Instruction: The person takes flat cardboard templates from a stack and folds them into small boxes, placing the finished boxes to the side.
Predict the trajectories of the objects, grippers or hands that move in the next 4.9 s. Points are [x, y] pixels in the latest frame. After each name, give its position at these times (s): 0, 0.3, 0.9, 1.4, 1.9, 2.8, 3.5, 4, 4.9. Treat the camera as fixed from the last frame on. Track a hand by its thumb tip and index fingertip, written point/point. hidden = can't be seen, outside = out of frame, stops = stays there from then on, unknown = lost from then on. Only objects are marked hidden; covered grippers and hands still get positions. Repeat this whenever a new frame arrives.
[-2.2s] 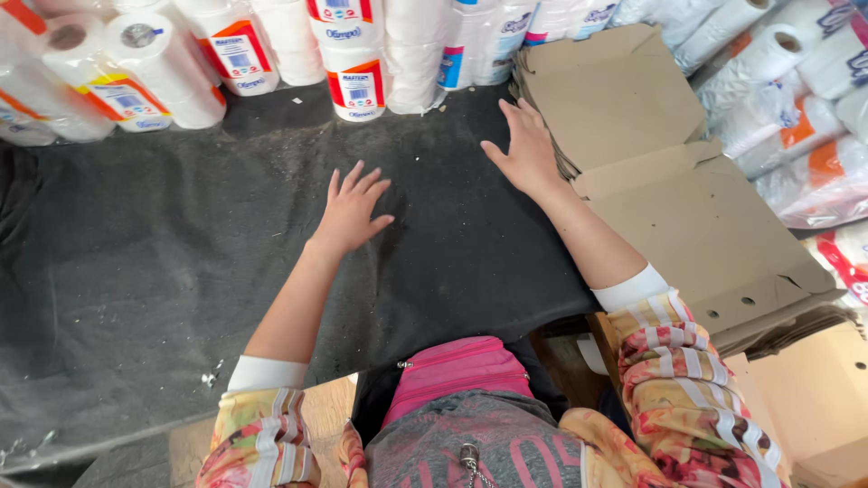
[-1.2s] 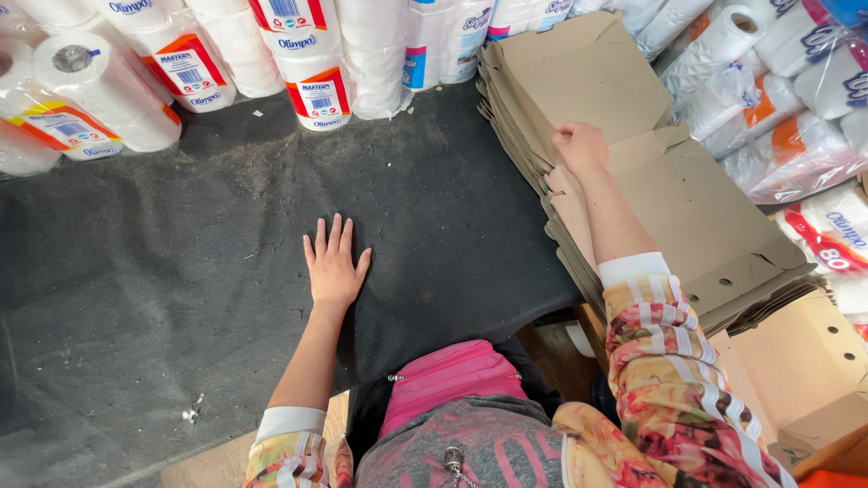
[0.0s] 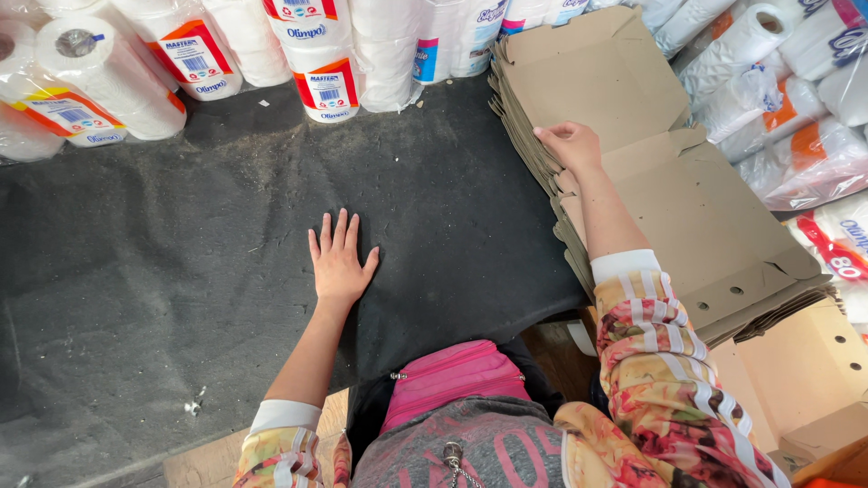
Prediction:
brown cardboard box template: [640, 159] [640, 159] [640, 159] [640, 159] [640, 166] [701, 108] [642, 177] [551, 221] [357, 152]
left hand: [377, 250]/[357, 216] [376, 249]/[356, 216] [377, 249]/[356, 215] [380, 249]/[359, 215] [379, 248]/[358, 216] [414, 237]/[404, 209] [435, 196]/[433, 167] [427, 196]/[442, 181] [244, 126]/[248, 108]
right hand: [534, 128]/[545, 129] [534, 133]/[542, 123] [536, 136]/[545, 128] [555, 164]/[558, 148] [607, 287]/[616, 264] [812, 191]/[812, 202] [728, 276]/[741, 278] [565, 356]/[576, 349] [489, 248]/[500, 232]

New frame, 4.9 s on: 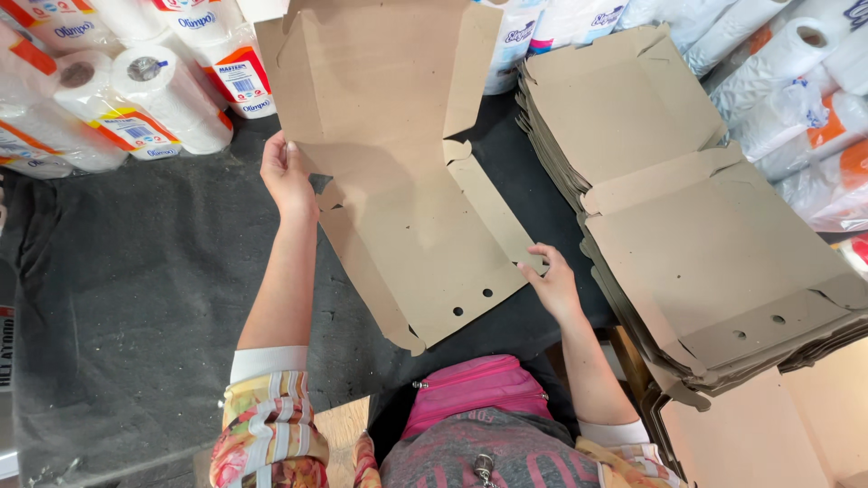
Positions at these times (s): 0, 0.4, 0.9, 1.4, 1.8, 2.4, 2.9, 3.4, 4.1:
left hand: [288, 145]/[292, 129] [305, 150]/[280, 150] [454, 323]/[441, 317] [421, 294]/[409, 290] [416, 291]/[407, 286] [467, 289]/[461, 271] [462, 288]/[458, 266] stops
right hand: [518, 266]/[529, 250] [520, 263]/[511, 253] [507, 264]/[505, 246] [515, 264]/[507, 250] [498, 263]/[497, 259] [498, 261]/[495, 259] [488, 264]/[482, 262] [478, 267]/[480, 256] [472, 266]/[472, 263]

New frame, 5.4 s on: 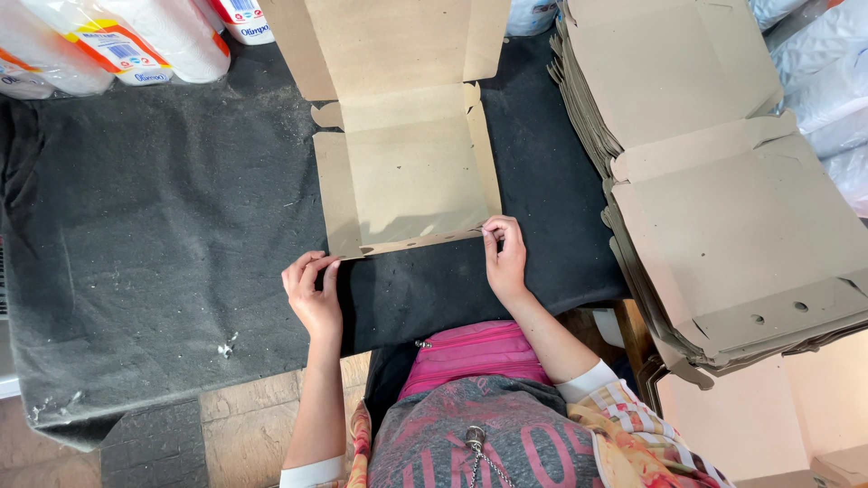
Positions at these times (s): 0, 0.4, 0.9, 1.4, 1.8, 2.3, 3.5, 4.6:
brown cardboard box template: [403, 110] [403, 108] [403, 106] [405, 108] [410, 110] [416, 154] [445, 149] [437, 150]
left hand: [336, 261]/[333, 259] [353, 246]/[348, 248] [377, 240]/[372, 243] [442, 247]/[443, 224] [466, 247]/[468, 240] [321, 291]/[334, 289] [398, 241]/[399, 228] [397, 243]/[395, 225]
right hand: [488, 226]/[489, 231] [487, 225]/[487, 230] [487, 226]/[486, 231] [488, 225]/[488, 229] [536, 221]/[543, 211] [511, 197]/[540, 163] [478, 251]/[502, 215] [437, 204]/[439, 231]

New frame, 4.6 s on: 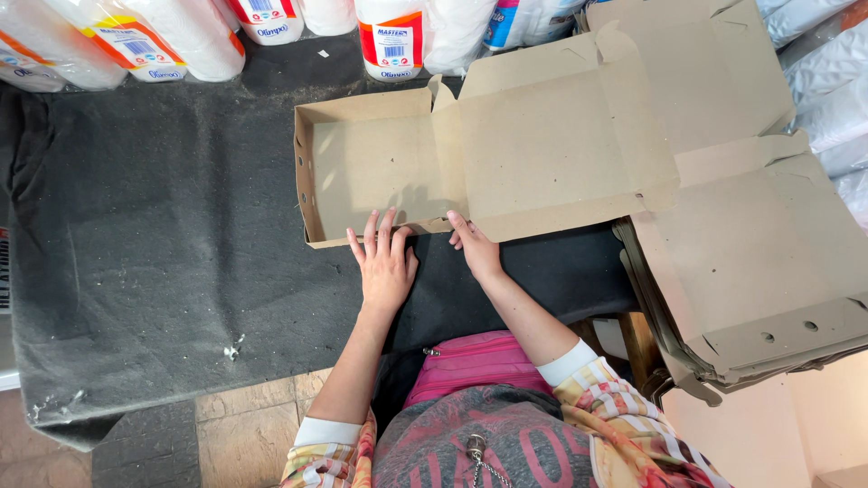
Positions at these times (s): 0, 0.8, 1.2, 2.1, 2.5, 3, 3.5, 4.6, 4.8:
brown cardboard box template: [453, 160] [448, 157] [445, 159] [386, 175] [345, 184] [346, 177] [349, 178] [356, 181] [371, 198]
left hand: [409, 252]/[408, 234] [411, 252]/[408, 234] [406, 255]/[408, 235] [343, 260]/[345, 256] [372, 279]/[362, 274] [412, 241]/[414, 229] [413, 245]/[413, 232] [411, 244]/[418, 237] [436, 261]/[439, 264]
right hand: [451, 214]/[452, 241] [438, 214]/[449, 244] [419, 218]/[440, 226] [485, 234]/[491, 226] [520, 229]/[533, 187] [535, 214]/[530, 204] [532, 215]/[534, 212] [534, 215]/[546, 210] [532, 213]/[529, 207]

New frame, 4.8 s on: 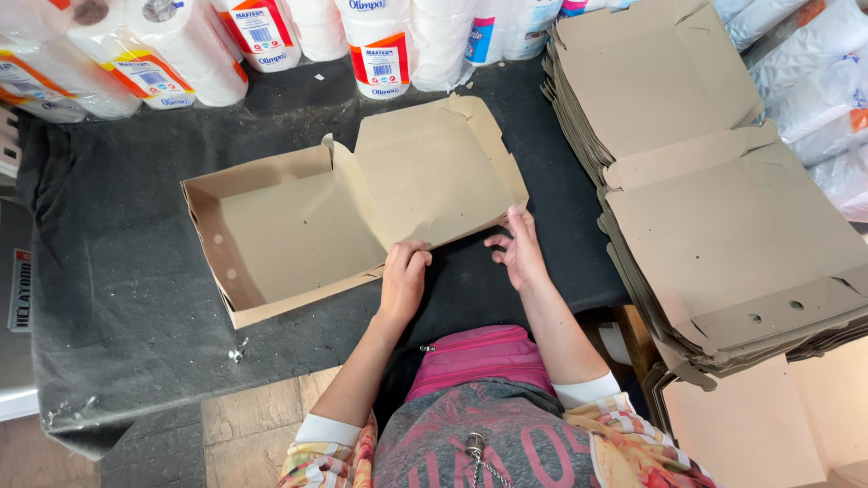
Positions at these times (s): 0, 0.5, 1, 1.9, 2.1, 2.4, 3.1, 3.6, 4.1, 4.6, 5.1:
brown cardboard box template: [361, 201] [384, 225] [377, 200] [343, 170] [353, 176] [374, 173] [381, 180] [388, 176] [396, 171] [436, 178] [427, 175]
left hand: [424, 257]/[427, 259] [416, 148]/[405, 142] [363, 62]/[384, 84] [165, 270]/[212, 185] [199, 283]/[237, 202] [282, 270]/[286, 240] [392, 259]/[395, 227] [409, 238]/[403, 233] [421, 236]/[417, 224] [376, 266]/[383, 231] [379, 267]/[369, 233]
right hand: [512, 208]/[512, 205] [523, 216]/[534, 188] [547, 216]/[568, 188] [437, 295]/[429, 288] [448, 271]/[442, 251] [476, 221]/[484, 222] [479, 217]/[492, 224] [479, 222]/[491, 229] [485, 218]/[495, 226] [529, 215]/[541, 219] [427, 260]/[425, 255]

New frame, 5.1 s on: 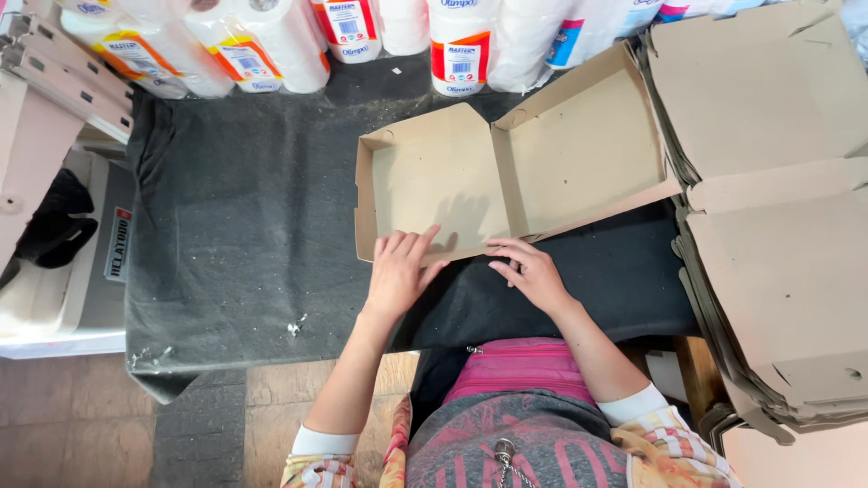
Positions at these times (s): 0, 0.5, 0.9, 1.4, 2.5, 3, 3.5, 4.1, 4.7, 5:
brown cardboard box template: [503, 178] [496, 182] [499, 182] [497, 182] [502, 179] [501, 180] [502, 180] [510, 185] [470, 186] [516, 186]
left hand: [443, 264]/[439, 229] [349, 265]/[348, 263] [346, 269]/[343, 268] [367, 264]/[362, 264] [378, 255]/[373, 255] [377, 265]/[378, 257] [376, 262]/[377, 253] [375, 248]/[348, 236] [347, 158]/[302, 131] [485, 168]/[483, 103]
right hand: [492, 263]/[491, 258] [488, 259]/[480, 247] [495, 256]/[485, 248] [495, 255]/[485, 247] [495, 255]/[487, 246] [494, 256]/[486, 246] [494, 256]/[487, 246] [498, 264]/[494, 254] [607, 278]/[607, 263] [618, 257]/[671, 233]

